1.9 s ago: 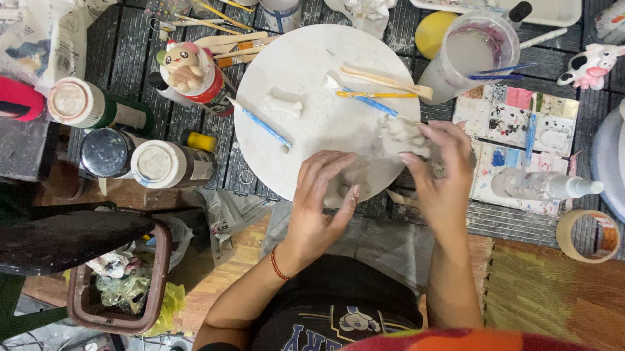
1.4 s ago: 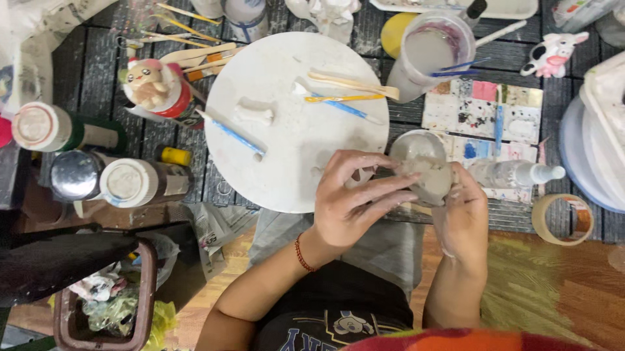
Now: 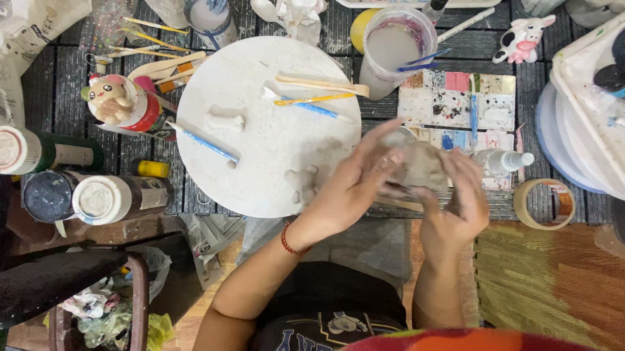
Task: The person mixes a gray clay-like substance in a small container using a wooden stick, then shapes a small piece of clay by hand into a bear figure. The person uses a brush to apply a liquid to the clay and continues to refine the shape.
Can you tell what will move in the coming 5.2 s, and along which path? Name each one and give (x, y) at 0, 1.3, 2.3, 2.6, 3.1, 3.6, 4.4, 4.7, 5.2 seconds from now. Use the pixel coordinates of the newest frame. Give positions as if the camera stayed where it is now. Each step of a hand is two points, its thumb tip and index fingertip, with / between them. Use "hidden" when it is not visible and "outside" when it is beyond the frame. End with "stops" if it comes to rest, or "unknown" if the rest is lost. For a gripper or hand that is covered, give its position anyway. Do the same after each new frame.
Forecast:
large gray clay lump: (420, 168) (404, 181) (338, 153) (298, 134) (311, 132) stops
left hand: (396, 163)/(400, 120) (395, 197)/(417, 150) (312, 166)/(314, 115) (277, 140)/(272, 101) (218, 182)/(199, 162) (237, 191)/(226, 173) (372, 187)/(436, 188) (396, 172)/(473, 178) (426, 166)/(498, 172)
right hand: (409, 182)/(441, 159) (404, 211)/(436, 151) (366, 158)/(370, 157) (318, 144)/(318, 128) (332, 130)/(339, 126) (355, 167)/(362, 159) (379, 262)/(374, 243) (406, 293)/(410, 240) (409, 292)/(407, 233)

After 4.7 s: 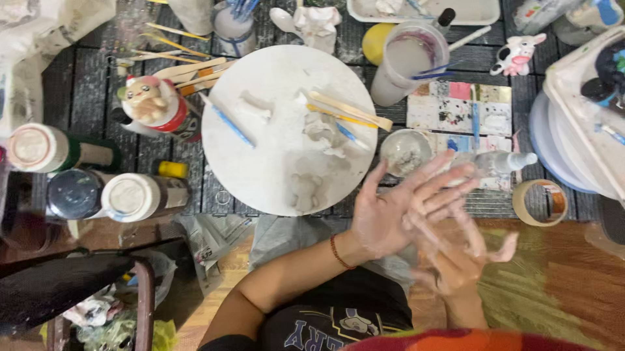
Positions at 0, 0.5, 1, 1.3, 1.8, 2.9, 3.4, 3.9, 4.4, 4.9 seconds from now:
small gray clay piece: hidden hidden hidden hidden (438, 200) (439, 224) (438, 226) (432, 231) stops
left hand: (386, 156)/(455, 156) (412, 149)/(476, 149) (447, 124)/(526, 111) (417, 130)/(485, 116) (425, 143)/(483, 122) (451, 238)/(472, 228) (449, 241)/(463, 229) (448, 246)/(464, 236) (443, 243)/(464, 235) (445, 246)/(459, 239)
right hand: (404, 269)/(404, 222) (408, 267)/(401, 215) (444, 263)/(449, 203) (436, 239)/(438, 191) (426, 207)/(437, 200) (449, 235)/(469, 233) (445, 244)/(462, 242) (444, 242)/(462, 241) (442, 242)/(458, 239) (440, 245)/(461, 243)

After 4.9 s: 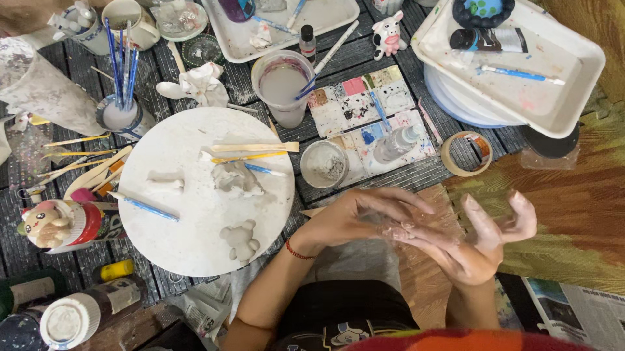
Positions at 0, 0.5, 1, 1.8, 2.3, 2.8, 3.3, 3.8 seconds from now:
left hand: (395, 243)/(407, 231) (399, 239)/(409, 223) (396, 243)/(407, 227) (395, 240)/(409, 221) (394, 242)/(413, 222) (395, 237)/(414, 224) (396, 240)/(410, 219) (395, 243)/(409, 226)

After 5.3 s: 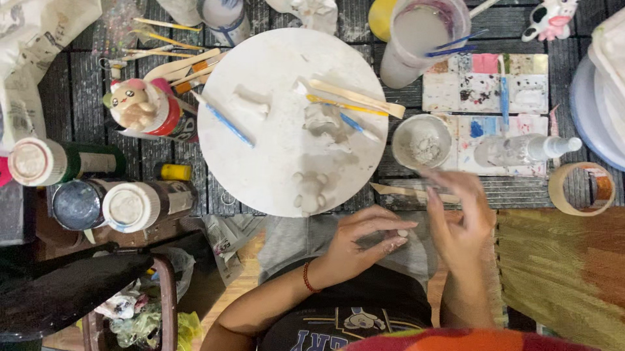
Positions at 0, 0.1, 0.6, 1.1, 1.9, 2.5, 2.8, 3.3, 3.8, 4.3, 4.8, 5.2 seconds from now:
small gray clay piece: (402, 233) (396, 232) (379, 234) (283, 210) (403, 224) (409, 217) (422, 215) (407, 216) (393, 216) (381, 217) (379, 219) (386, 211)
blue sculpting tool with white tips: (353, 124) (353, 124) (353, 124) (372, 122) (404, 119) (496, 184) (507, 202) (463, 203) (443, 161) (452, 189) (481, 190) (469, 191)
small plastic cup of gray clay mix: (422, 142) (422, 142) (422, 142) (422, 142) (422, 142) (422, 142) (422, 142) (422, 142) (418, 142) (408, 174) stops
left hand: (400, 243)/(411, 224) (395, 241)/(404, 224) (376, 245)/(381, 219) (291, 217)/(277, 207) (395, 234)/(405, 220) (403, 224)/(417, 213) (411, 225)/(424, 209) (397, 206)/(405, 216) (392, 203)/(391, 218) (393, 223)/(385, 227) (392, 218)/(385, 222) (410, 220)/(395, 220)
right hand: (428, 189)/(434, 176) (413, 170)/(414, 154) (342, 140)/(350, 122) (317, 106)/(314, 93) (434, 132)/(442, 126) (540, 192)/(523, 190) (542, 211)/(529, 217) (463, 233)/(464, 210) (398, 173)/(457, 124) (394, 203)/(445, 161) (472, 191)/(474, 176) (463, 197)/(453, 180)

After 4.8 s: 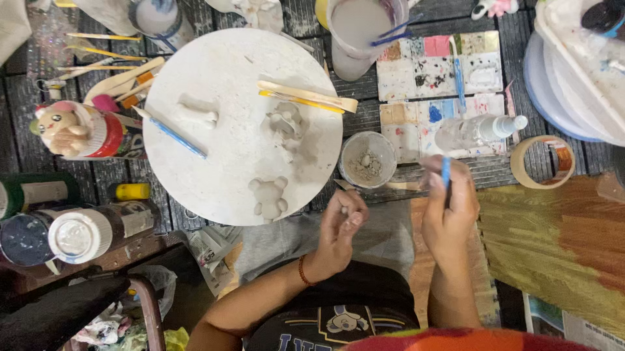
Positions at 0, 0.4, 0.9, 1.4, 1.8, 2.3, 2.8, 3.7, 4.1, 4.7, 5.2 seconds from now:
blue sculpting tool with white tips: (446, 173) (434, 174) (409, 178) (408, 179) (411, 181) (427, 183) (418, 166) (439, 195) (432, 209) (447, 204) (421, 173)
left hand: (358, 213)/(352, 218) (375, 214)/(359, 215) (380, 218)/(361, 220) (370, 214)/(352, 217) (369, 211)/(352, 214) (370, 211)/(354, 213) (372, 208)/(355, 210) (382, 209)/(353, 225) (377, 201)/(356, 213) stops
right hand: (435, 176)/(435, 160) (427, 183)/(415, 167) (415, 184)/(414, 172) (408, 182)/(410, 174) (411, 185)/(415, 178) (409, 175)/(416, 168) (397, 168)/(390, 158) (419, 176)/(407, 175) (407, 195)/(401, 174) (419, 201)/(427, 173) (419, 178)/(419, 177)

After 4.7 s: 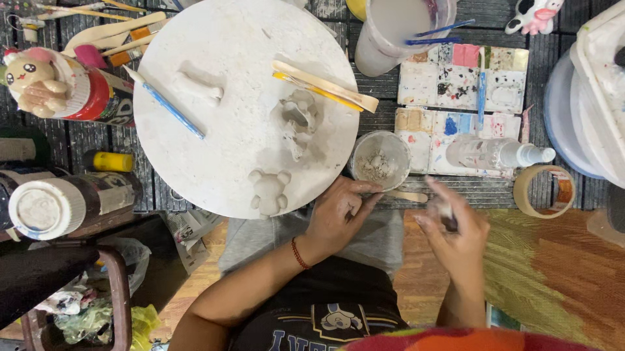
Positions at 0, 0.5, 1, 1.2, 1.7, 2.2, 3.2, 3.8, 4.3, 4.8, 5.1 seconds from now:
blue sculpting tool with white tips: (447, 216) (426, 181) (442, 194) (464, 186) (529, 264) (500, 231) (485, 253) (480, 252) (486, 233) (483, 230) (492, 230)
left hand: (377, 201)/(354, 210) (376, 201)/(352, 210) (367, 226)/(364, 221) (357, 210)/(371, 206) (365, 208)/(379, 196) (376, 222)/(387, 202) (381, 230)/(389, 217) (378, 226)/(390, 218) (382, 232)/(393, 229) (384, 233)/(394, 230) (386, 236)/(395, 231)
right hand: (418, 208)/(433, 182) (424, 186)/(423, 184) (444, 180)/(441, 177) (455, 195)/(470, 171) (511, 219)/(520, 217) (547, 210)/(548, 180) (434, 236)/(439, 229) (426, 235)/(423, 231) (429, 226)/(432, 223) (429, 227)/(430, 224) (433, 226)/(437, 224)

